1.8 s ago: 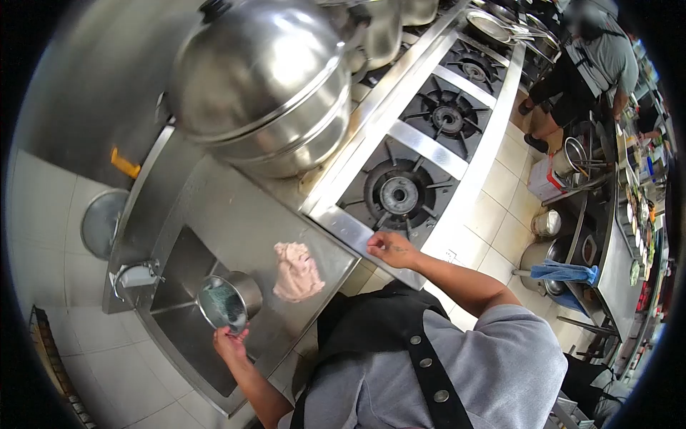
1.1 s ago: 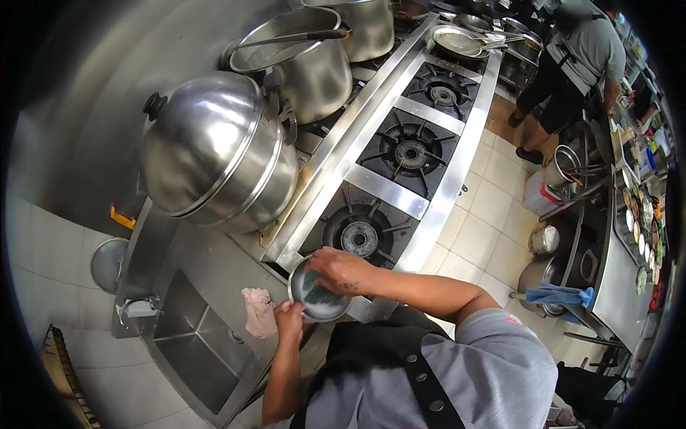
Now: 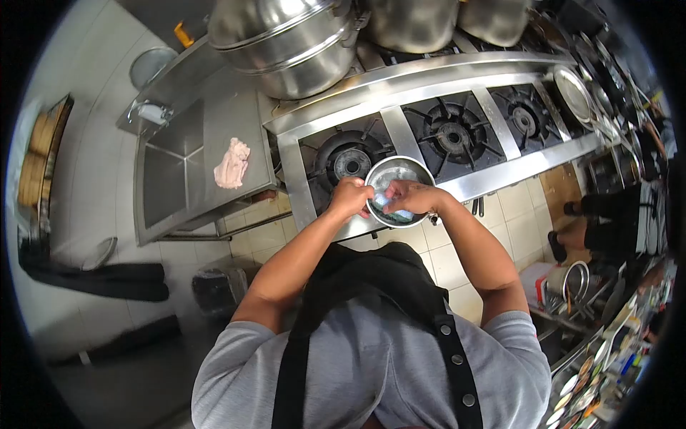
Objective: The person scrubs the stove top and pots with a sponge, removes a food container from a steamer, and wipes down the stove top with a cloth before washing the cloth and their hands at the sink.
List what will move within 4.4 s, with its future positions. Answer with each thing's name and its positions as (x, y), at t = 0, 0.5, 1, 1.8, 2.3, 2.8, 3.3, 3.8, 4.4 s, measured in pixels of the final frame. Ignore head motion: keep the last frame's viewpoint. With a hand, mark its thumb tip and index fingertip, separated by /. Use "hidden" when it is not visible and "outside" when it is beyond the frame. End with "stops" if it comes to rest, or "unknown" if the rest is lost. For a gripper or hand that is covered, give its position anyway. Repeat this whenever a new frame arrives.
small steel pot: (400, 190) (390, 195) (395, 182) (364, 196) (370, 195) (348, 185) (245, 170) (232, 162) (231, 162)
blue and green scrub sponge: (390, 207) (365, 204) (382, 175) (376, 172) (369, 178) (426, 160) (396, 117) (315, 136) (288, 147)
left hand: (371, 193)/(370, 196) (362, 200)/(362, 205) (368, 194)/(368, 195) (341, 203)/(342, 207) (346, 206)/(346, 208) (325, 204)/(327, 204) (228, 190)/(231, 189) (218, 180)/(220, 182) (193, 199)/(197, 204)
right hand: (385, 214)/(392, 199) (375, 218)/(366, 194) (381, 192)/(374, 184) (370, 184)/(367, 165) (369, 184)/(367, 167) (437, 155)/(427, 142) (395, 120)/(399, 114) (307, 135)/(309, 134) (282, 153)/(284, 151)

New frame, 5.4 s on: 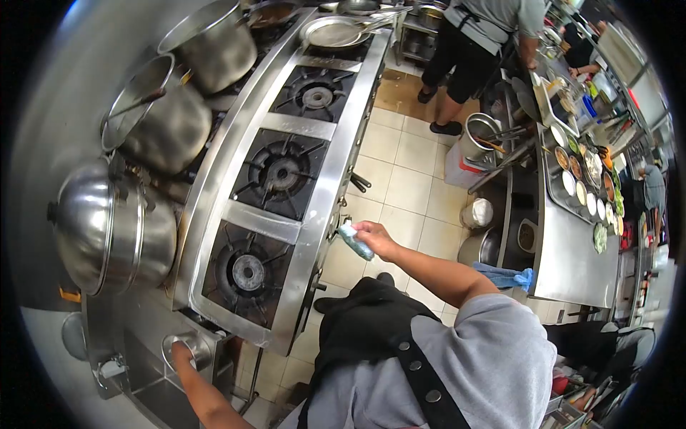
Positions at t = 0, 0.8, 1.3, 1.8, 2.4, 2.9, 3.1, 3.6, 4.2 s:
blue and green scrub sponge: (355, 240) (385, 237) hidden hidden (295, 237) (318, 210) (289, 275) (301, 281) hidden
left hand: (185, 348)/(181, 344) (166, 358)/(170, 360) unknown
right hand: (356, 236)/(351, 230) (390, 221)/(373, 228) unknown

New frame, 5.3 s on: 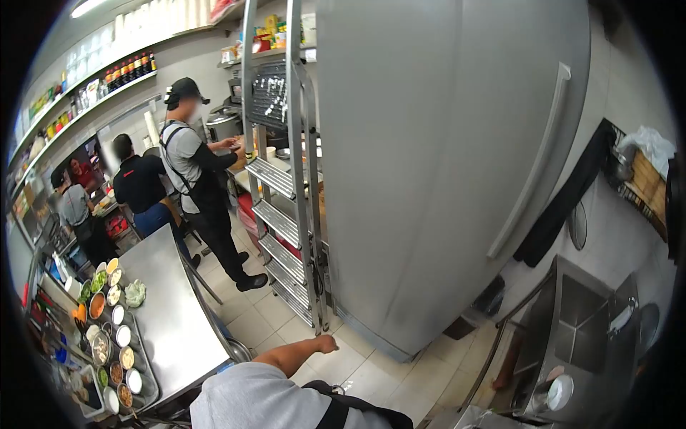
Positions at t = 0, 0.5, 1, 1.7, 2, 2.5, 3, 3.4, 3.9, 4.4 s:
blue and green scrub sponge: hidden hidden hidden (496, 424) outside hidden hidden outside outside hidden

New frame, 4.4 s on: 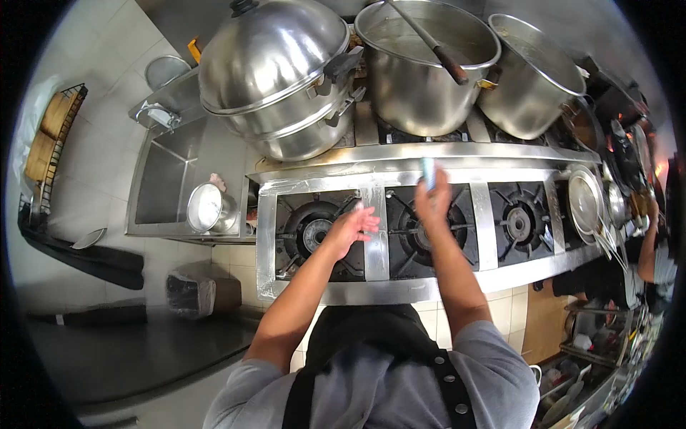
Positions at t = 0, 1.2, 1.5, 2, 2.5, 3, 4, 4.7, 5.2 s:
blue and green scrub sponge: (429, 173) (390, 145) (412, 144) (455, 146) (453, 142) (528, 147) (527, 146) (556, 151) (506, 147)
left hand: (357, 208)/(371, 213) (301, 354)/(303, 358) (301, 358)/(303, 362) (295, 344)/(297, 348) (306, 347)/(309, 351) (334, 344)/(334, 349) (385, 343)/(383, 346) (379, 346)/(379, 350) (392, 337)/(390, 338)
right hand: (422, 182)/(431, 166) (393, 155)/(396, 152) (410, 154)/(412, 150) (437, 150)/(441, 146) (456, 147)/(460, 145) (520, 151)/(522, 149) (532, 154)/(533, 151) (557, 153)/(559, 151) (501, 156)/(499, 153)

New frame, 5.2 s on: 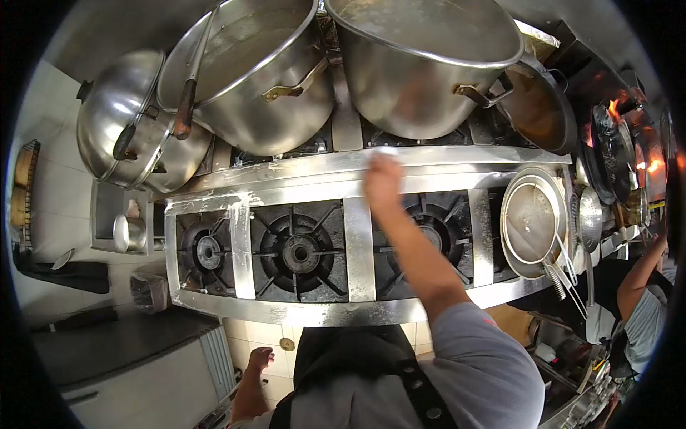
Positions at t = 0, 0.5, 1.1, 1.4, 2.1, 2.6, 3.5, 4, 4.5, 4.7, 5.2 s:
blue and green scrub sponge: (385, 154) (463, 151) (352, 167) (397, 174) (397, 173) (399, 174) (342, 176) (246, 185) (251, 189) (243, 191) (228, 191)
left hand: (268, 349)/(270, 350) (254, 362)/(258, 363) (207, 339)/(210, 340) (214, 335)/(216, 336) (248, 317)/(247, 318) (244, 335)/(244, 335) (235, 360)/(239, 360) (208, 351)/(212, 353) (208, 353)/(212, 354) (202, 347)/(206, 348) (202, 349)/(206, 350)
right hand: (373, 168)/(373, 163) (454, 155)/(461, 153) (344, 178)/(353, 168) (388, 168)/(405, 180) (396, 163)/(420, 180) (396, 160)/(421, 179) (328, 183)/(343, 179) (233, 186)/(248, 180) (238, 200)/(251, 192) (242, 191)/(248, 192) (219, 184)/(238, 188)

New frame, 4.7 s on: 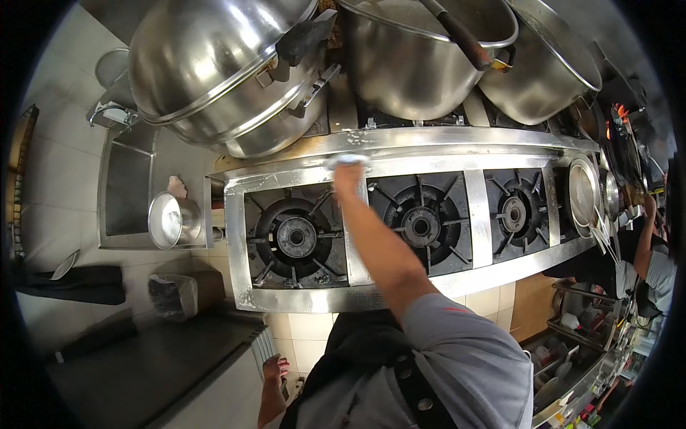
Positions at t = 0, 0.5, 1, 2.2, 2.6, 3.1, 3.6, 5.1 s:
blue and green scrub sponge: (347, 162) (339, 160) (477, 159) (419, 161) (372, 168) (449, 162) (478, 192) (498, 270)
left hand: (279, 357)/(282, 356) (279, 359)/(281, 359) (288, 349)/(290, 349) (307, 363)/(310, 363) (299, 357)/(302, 358) (296, 353)/(299, 354) (316, 365)/(318, 367) (295, 342)/(295, 345)
right hand: (348, 161)/(353, 163) (330, 150)/(349, 157) (471, 163)/(478, 158) (420, 174)/(414, 166) (387, 176)/(376, 167) (454, 171)/(446, 164) (481, 192)/(480, 183) (515, 259)/(507, 260)

